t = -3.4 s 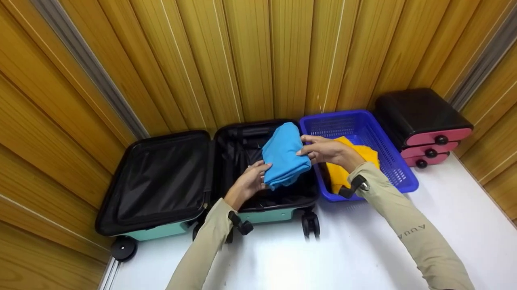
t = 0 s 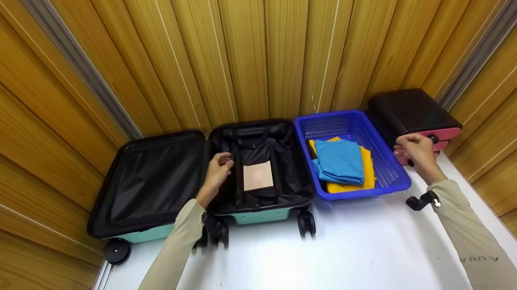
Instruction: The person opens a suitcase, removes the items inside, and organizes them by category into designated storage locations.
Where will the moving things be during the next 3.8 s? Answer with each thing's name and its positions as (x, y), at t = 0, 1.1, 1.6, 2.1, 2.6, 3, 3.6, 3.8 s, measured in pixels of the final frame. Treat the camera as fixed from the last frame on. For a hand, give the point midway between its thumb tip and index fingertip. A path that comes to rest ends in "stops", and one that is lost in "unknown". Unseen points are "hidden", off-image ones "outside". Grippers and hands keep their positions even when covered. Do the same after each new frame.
pink drawer with black knob: (433, 135) (433, 135) (431, 135) (438, 142) stops

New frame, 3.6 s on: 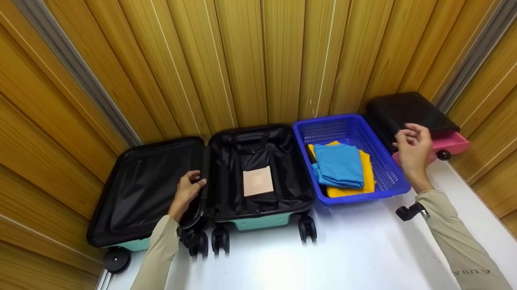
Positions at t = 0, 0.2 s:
right hand: (407, 131) (378, 129)

